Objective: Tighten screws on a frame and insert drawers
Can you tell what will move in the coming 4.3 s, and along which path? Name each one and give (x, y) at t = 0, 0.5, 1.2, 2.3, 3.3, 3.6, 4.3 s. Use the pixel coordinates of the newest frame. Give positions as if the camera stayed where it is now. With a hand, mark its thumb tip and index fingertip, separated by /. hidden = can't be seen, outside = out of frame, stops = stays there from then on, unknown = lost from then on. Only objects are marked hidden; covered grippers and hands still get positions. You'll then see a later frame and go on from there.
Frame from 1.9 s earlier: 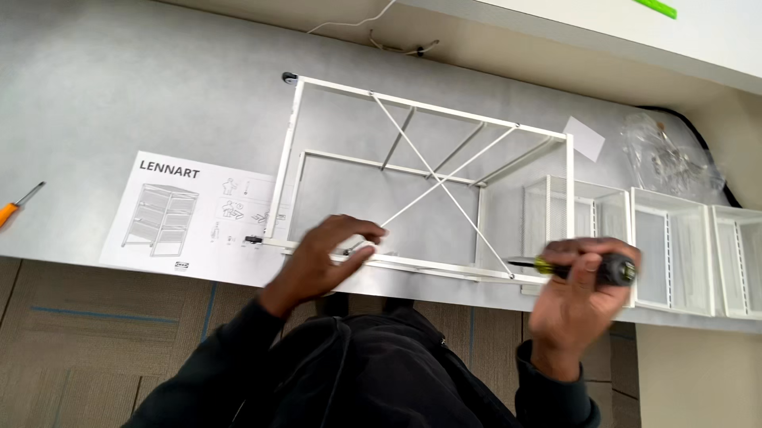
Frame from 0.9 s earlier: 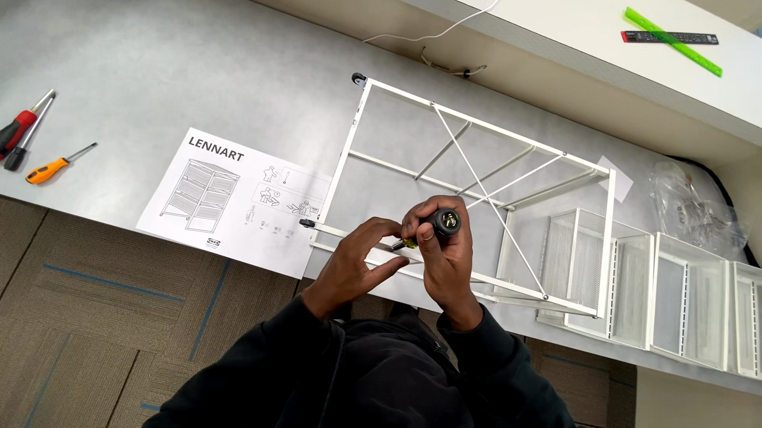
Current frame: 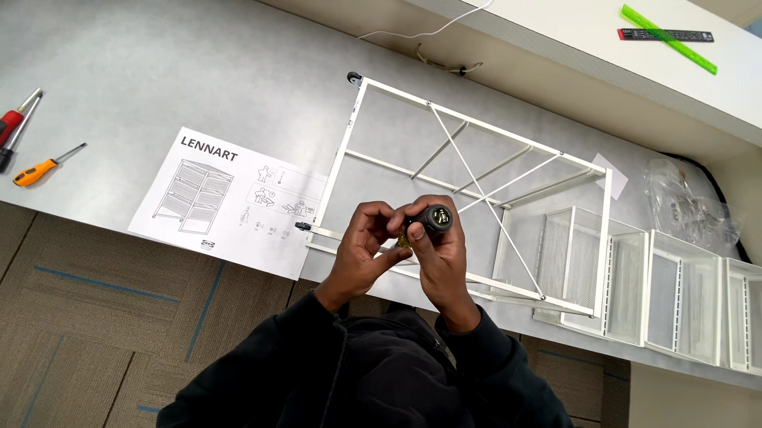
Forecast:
left hand: (410, 250)/(391, 214) (407, 250)/(403, 202) (396, 232)/(401, 193) (407, 241)/(408, 199) (414, 260)/(406, 195) (408, 248)/(406, 193) (402, 238)/(416, 196)
right hand: (415, 225)/(411, 213) (388, 229)/(393, 216) (398, 226)/(401, 217) (397, 222)/(401, 208) (394, 229)/(399, 218) stops

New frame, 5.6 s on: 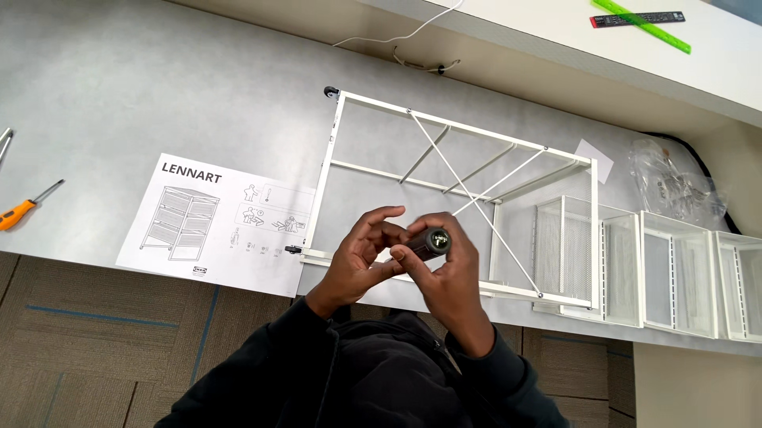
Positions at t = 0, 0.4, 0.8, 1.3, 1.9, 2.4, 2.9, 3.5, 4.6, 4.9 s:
black and yellow screwdriver: (426, 245) (414, 240) (421, 246) (419, 246) (415, 257) (411, 261) (399, 258) (397, 255) (453, 70) (442, 75)
left hand: (409, 268)/(400, 210) (389, 250)/(406, 221) (401, 255)/(411, 229) (402, 262)/(415, 242) (396, 267)/(412, 260) (404, 275)/(403, 247) (396, 270)/(383, 244) (392, 267)/(399, 242) (415, 249)/(415, 239) (417, 249)/(416, 241)
right hand: (390, 248)/(411, 231) (413, 256)/(419, 206) (422, 257)/(422, 216) (432, 258)/(419, 220) (398, 273)/(414, 220) (386, 262)/(404, 241) (378, 263)/(389, 232) (391, 268)/(385, 226) (470, 49)/(474, 32) (450, 56)/(451, 40)

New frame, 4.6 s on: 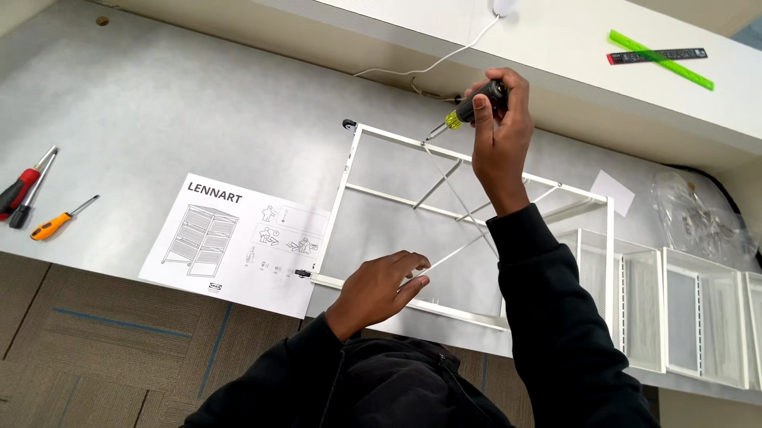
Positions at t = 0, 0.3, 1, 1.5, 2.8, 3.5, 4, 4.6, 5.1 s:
black and yellow screwdriver: (466, 112) (455, 115) (449, 106) (457, 101) (455, 96) (447, 104) (453, 96) stops
left hand: (424, 280)/(425, 270) (427, 280)/(426, 271) (447, 122)/(439, 94) (448, 92)/(449, 82) (447, 106)/(444, 92) (434, 101)/(450, 100) (447, 113)/(447, 105) (444, 109)/(449, 108) (445, 119)/(453, 100)
right hand: (482, 94)/(487, 77) (464, 98)/(465, 82) (431, 86)/(461, 102) (447, 83)/(453, 69) (436, 85)/(470, 93) (448, 99)/(439, 67) (436, 91)/(458, 86) (452, 105)/(455, 77) (457, 105)/(457, 78)

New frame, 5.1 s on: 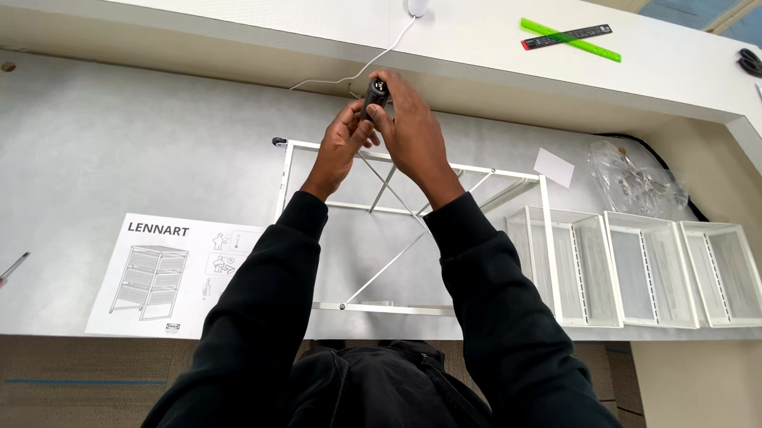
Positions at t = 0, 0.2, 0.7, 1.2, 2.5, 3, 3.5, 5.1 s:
black and yellow screwdriver: (374, 103) (364, 110) (151, 188) (210, 277) (215, 272) stops
white metal drawer frame: (405, 238) (405, 238) (405, 238) (405, 238) (405, 238) (405, 237) (400, 229) (510, 136)
left hand: (370, 123)/(377, 103) (370, 129)/(373, 112) (166, 220)/(163, 195) (199, 292)/(200, 281) (422, 350)/(426, 347) (534, 324)/(518, 311) (552, 303)/(554, 288) outside
right hand: (376, 108)/(371, 83) (368, 115)/(360, 81) (369, 228)/(360, 211) (379, 276)/(371, 270) (457, 280)/(448, 275) (576, 286)/(576, 279) (509, 290)/(501, 283) (612, 174)/(610, 176)

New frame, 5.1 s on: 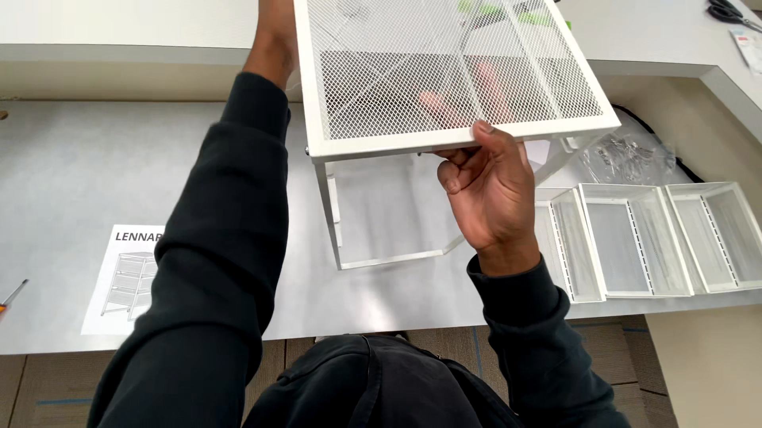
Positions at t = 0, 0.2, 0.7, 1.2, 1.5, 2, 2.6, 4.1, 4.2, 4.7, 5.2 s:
white metal drawer frame: (429, 113) (433, 120) (419, 126) (398, 116) (386, 112) (388, 122) (379, 124) stops
white mesh drawer: (562, 247) (562, 247) (562, 247) (562, 247) (562, 247) (562, 247) (524, 246) (380, 292) (377, 295) (371, 291) (374, 289)
left hand: outside (323, 9)/(304, 14) (336, 69)/(320, 35) (303, 64)/(286, 31) (285, 49)/(273, 17) (290, 80)/(290, 49) (390, 287)/(389, 274) (327, 327)/(323, 315) (324, 331)/(320, 323) (312, 305)/(312, 311) (314, 300)/(314, 311)
right hand: (477, 132)/(473, 134) (465, 132)/(471, 148) (456, 142)/(460, 157) (415, 131)/(418, 143) (414, 147)/(398, 135) (547, 284)/(558, 285) (513, 301)/(515, 302) (432, 308)/(434, 306) (430, 307)/(431, 308) (425, 297)/(425, 302) (427, 296)/(429, 301)

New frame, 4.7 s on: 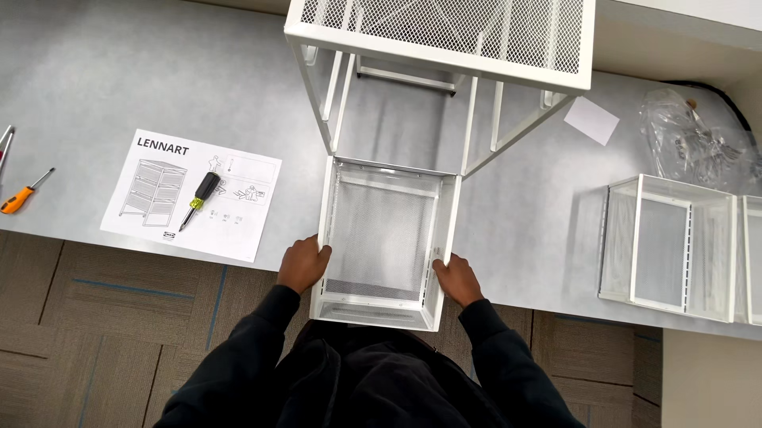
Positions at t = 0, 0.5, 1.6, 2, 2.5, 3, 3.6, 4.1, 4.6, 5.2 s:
white mesh drawer: (383, 244) (387, 244) (390, 245) (388, 240) (387, 217) (396, 153) (412, 107) stops
left hand: (322, 246)/(322, 252) (325, 242)/(323, 253) (328, 243)/(328, 255) (327, 240)/(327, 251) (331, 218)/(326, 219) (338, 197)/(337, 197) (373, 185)/(362, 168) (433, 252)/(443, 241) (468, 271)/(469, 258) (504, 302)/(502, 282)
right hand: (437, 261)/(437, 266) (440, 261)/(441, 266) (444, 259)/(444, 264) (443, 255)/(442, 260) (439, 237)/(441, 244) (460, 186)/(453, 199) (463, 247)/(466, 239) (509, 320)/(509, 314) (610, 318)/(603, 322) (589, 294)/(591, 292)

